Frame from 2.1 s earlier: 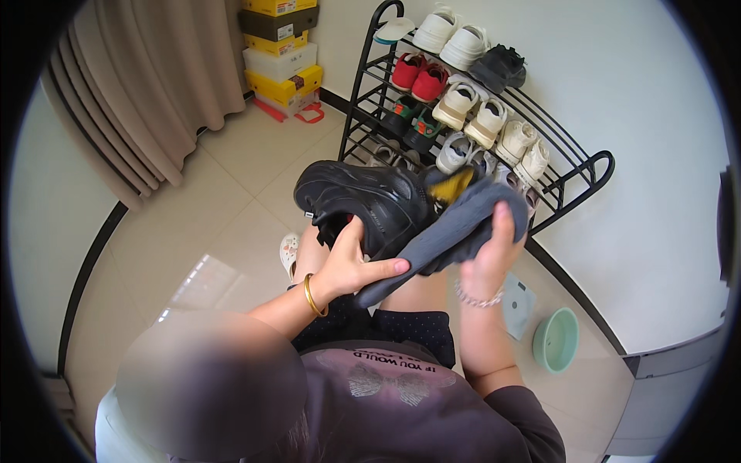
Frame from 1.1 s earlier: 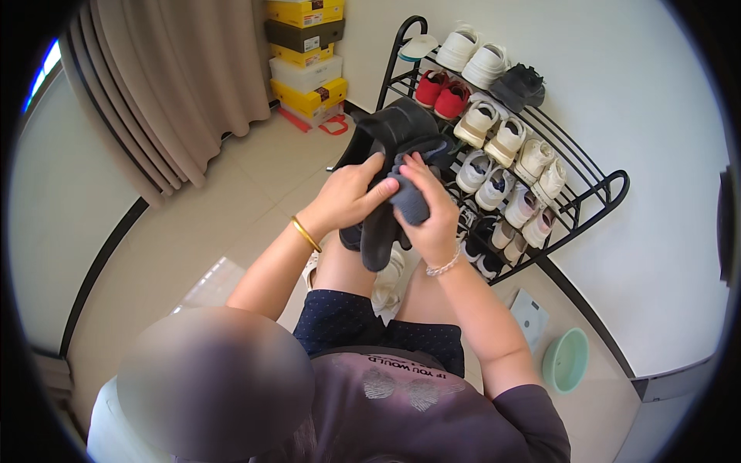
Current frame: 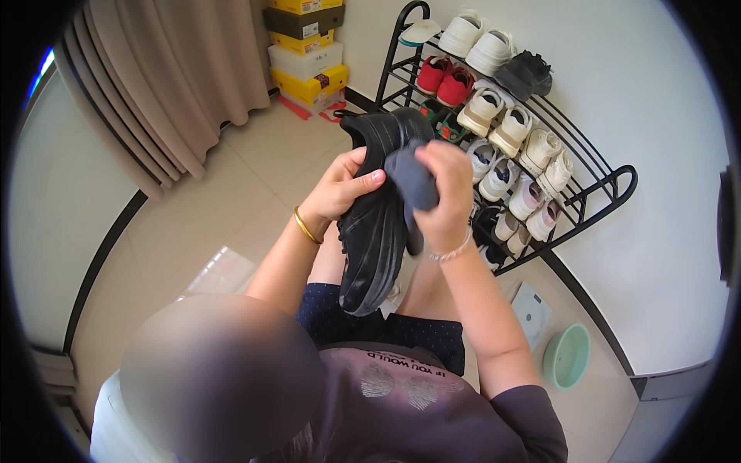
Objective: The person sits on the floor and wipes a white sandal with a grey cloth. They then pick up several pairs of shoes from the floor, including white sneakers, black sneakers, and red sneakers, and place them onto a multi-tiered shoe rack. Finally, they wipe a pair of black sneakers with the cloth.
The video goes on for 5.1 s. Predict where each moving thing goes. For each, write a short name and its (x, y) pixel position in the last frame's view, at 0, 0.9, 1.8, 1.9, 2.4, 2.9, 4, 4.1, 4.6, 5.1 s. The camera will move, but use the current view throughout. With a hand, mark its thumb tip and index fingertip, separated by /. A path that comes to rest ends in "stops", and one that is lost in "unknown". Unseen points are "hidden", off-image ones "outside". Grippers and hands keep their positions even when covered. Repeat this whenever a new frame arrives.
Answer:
black sneaker: (376, 211) (374, 212) (358, 193) (354, 208) (355, 242) (347, 213) (340, 200) (341, 199) (367, 173) (386, 176)
grey and yellow cloth: (412, 183) (439, 185) (408, 256) (417, 246) (322, 193) (401, 256) (389, 225) (413, 237) (460, 217) (414, 223)
left hand: (381, 175)/(391, 164) (359, 159)/(373, 148) (331, 156)/(334, 167) (324, 174)/(328, 175) (343, 215)/(331, 199) (338, 208)/(332, 198) (337, 207)/(337, 198) (334, 202)/(335, 194) (302, 163)/(329, 161) (356, 172)/(377, 167)
right hand: (414, 178)/(423, 151) (444, 170)/(456, 143) (405, 254)/(410, 228) (417, 235)/(425, 212) (327, 202)/(314, 194) (399, 276)/(398, 263) (392, 230)/(389, 216) (417, 240)/(413, 227) (470, 215)/(491, 192) (399, 230)/(410, 199)

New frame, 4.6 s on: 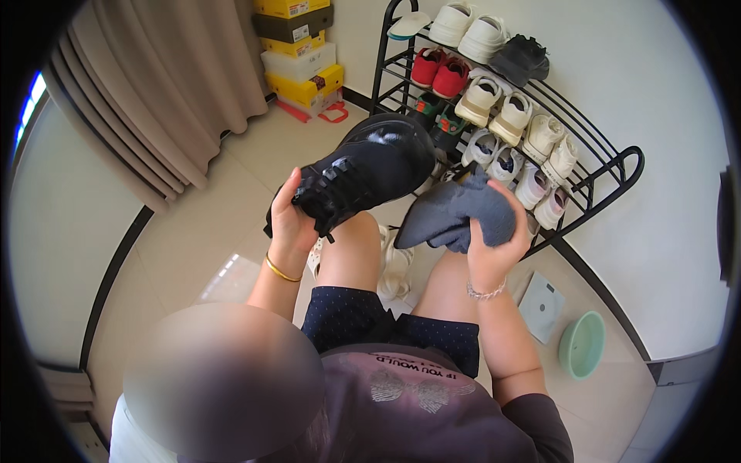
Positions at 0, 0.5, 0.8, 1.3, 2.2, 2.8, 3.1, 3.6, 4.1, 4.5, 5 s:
black sneaker: (361, 174) (380, 176) (375, 149) (389, 156) (372, 123) (412, 137) (371, 131) (365, 138) (374, 142) (365, 138) (358, 211)
grey and yellow cloth: (461, 214) (411, 224) (480, 209) (422, 187) (440, 238) (435, 209) (416, 250) (440, 186) (422, 190) (418, 242) (468, 221)
left hand: (294, 169)/(322, 164) (348, 174)/(370, 167) (321, 144)/(351, 137) (350, 149)/(388, 144) (326, 109)/(349, 99) (369, 132)/(399, 127) (329, 129)/(352, 111) (331, 142)/(346, 119) (348, 151)/(364, 129) (333, 141)/(350, 120) (391, 215)/(388, 213)
right hand: (471, 210)/(491, 186) (396, 232)/(404, 199) (504, 182)/(512, 168) (417, 201)/(422, 159) (459, 222)/(462, 208) (424, 205)/(443, 191) (420, 242)/(433, 225) (434, 180)/(457, 166) (414, 195)/(434, 177) (418, 239)/(432, 222) (494, 202)/(495, 192)

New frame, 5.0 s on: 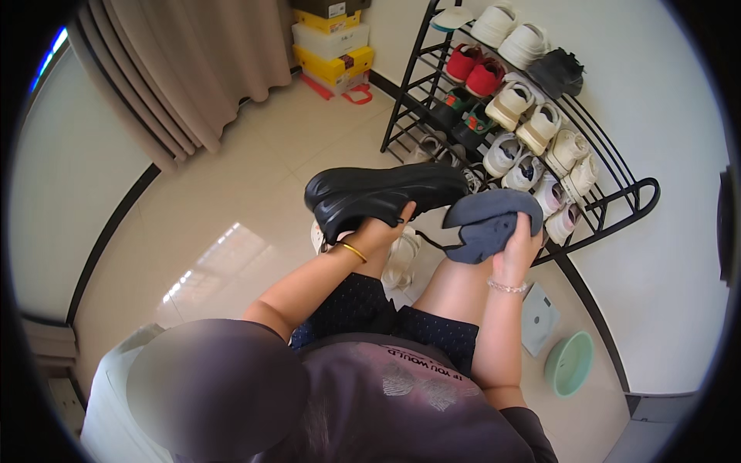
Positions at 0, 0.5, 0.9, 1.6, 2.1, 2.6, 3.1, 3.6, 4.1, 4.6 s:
black sneaker: (380, 194) (366, 200) (384, 178) (372, 218) (361, 219) (357, 215) (390, 222) (393, 193) (395, 190) (406, 188)
grey and yellow cloth: (489, 222) (400, 208) (359, 212) (449, 221) (436, 224) (393, 236) (431, 226) (387, 224) (399, 266) (362, 226)
left hand: (413, 204)/(410, 201) (414, 227)/(414, 209) (402, 232)/(406, 217) (403, 232)/(402, 218) (402, 227)/(382, 199) (387, 224)/(378, 206) (413, 239)/(420, 227) (433, 232)/(439, 221) (421, 227)/(418, 222) (427, 224)/(415, 217)
right hand: (517, 208)/(520, 198) (390, 217)/(391, 194) (342, 236)/(337, 218) (446, 220)/(460, 206) (429, 222)/(440, 209) (383, 243)/(389, 222) (431, 223)/(439, 208) (391, 221)/(398, 201) (395, 272)/(390, 251) (361, 239)/(355, 212)

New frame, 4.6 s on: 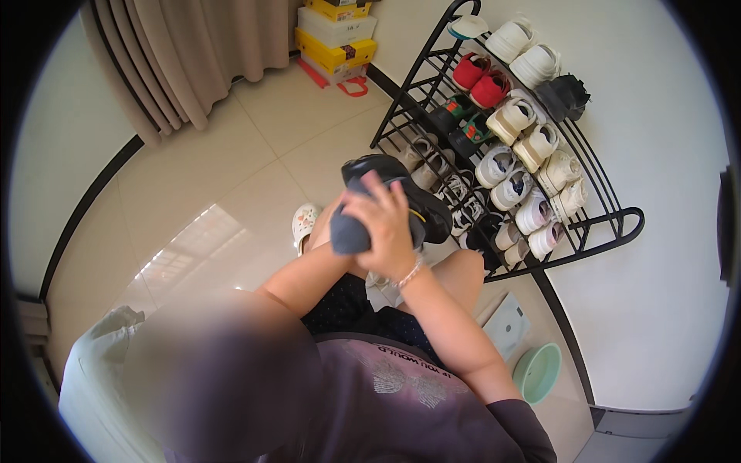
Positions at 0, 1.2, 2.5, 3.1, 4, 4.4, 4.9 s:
black sneaker: (399, 189) (458, 141) (590, 151) (594, 149) stops
black sneaker: (563, 97) (563, 97) (563, 97) (563, 97) (567, 101) (521, 179) (469, 161)
grey and yellow cloth: (357, 226) (478, 212) (562, 198) (562, 197) (543, 203) (526, 237) (495, 233)
left hand: (417, 227)/(404, 218) (419, 108)/(452, 117) (596, 163)/(601, 147) (615, 153)/(612, 131) (534, 160)/(515, 113) (456, 265)/(447, 230) (449, 168)/(456, 155)
right hand: (354, 240)/(351, 211) (493, 206)/(499, 190) (588, 208)/(586, 180) (585, 210)/(582, 185) (572, 211)/(565, 186) (555, 233)/(545, 200) (523, 225)/(526, 203)

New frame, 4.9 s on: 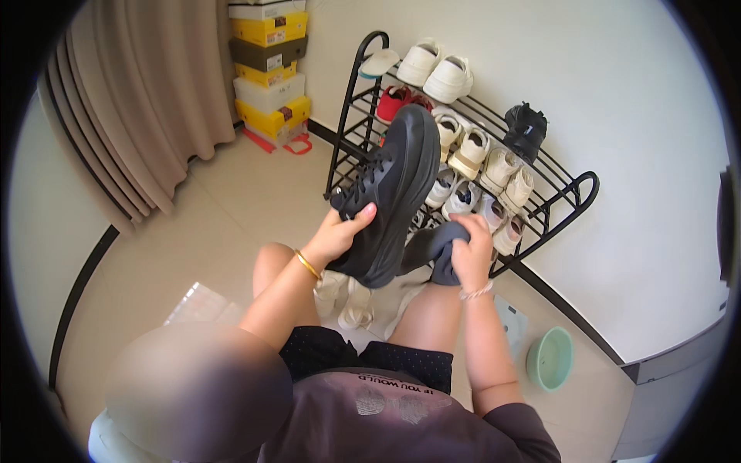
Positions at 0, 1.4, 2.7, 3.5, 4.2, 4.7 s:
black sneaker: (391, 194) (402, 190) (364, 199) (348, 159) (332, 160) (323, 185)
grey and yellow cloth: (438, 250) (383, 228) (389, 176) (348, 202) (341, 186) (350, 257)
left hand: (371, 207)/(379, 193) (391, 259)/(402, 246) (343, 194)/(370, 193) (322, 187)/(354, 185) (321, 181)/(341, 180) (308, 177)/(323, 174)
right hand: (462, 234)/(459, 213) (360, 220)/(366, 216) (386, 188)/(395, 159) (331, 220)/(339, 189) (337, 186)/(342, 150) (343, 272)/(343, 253)

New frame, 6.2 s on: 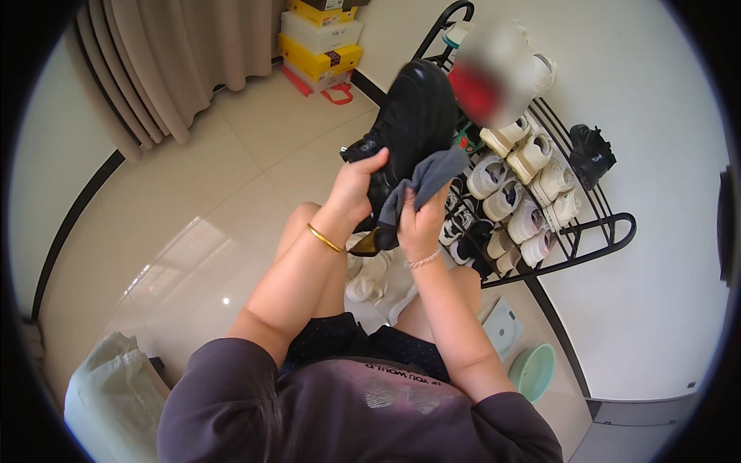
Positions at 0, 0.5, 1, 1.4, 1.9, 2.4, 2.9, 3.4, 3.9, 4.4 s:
black sneaker: (408, 133) (418, 161) (358, 195) (354, 195) (383, 185) (429, 173) (380, 196) (390, 170) (382, 161) (363, 190)
grey and yellow cloth: (417, 191) (501, 183) (428, 197) (415, 207) (415, 238) (428, 218) (414, 216) (393, 230) (399, 217) (386, 240)
left hand: (383, 148)/(395, 148) (425, 197)/(429, 187) (421, 234)/(436, 223) (420, 227)/(423, 223) (397, 172)/(400, 182) (400, 170)/(423, 170) (421, 190)/(420, 185) (351, 147)/(373, 153) (367, 136)/(390, 146) (325, 130)/(354, 134)
right hand: (408, 187)/(425, 165) (500, 181)/(510, 155) (402, 236)/(391, 202) (411, 225)/(407, 200) (423, 217)/(429, 209) (400, 233)/(410, 211) (406, 159)/(409, 154) (378, 250)/(392, 217) (401, 180)/(413, 140) (393, 255)/(398, 219)

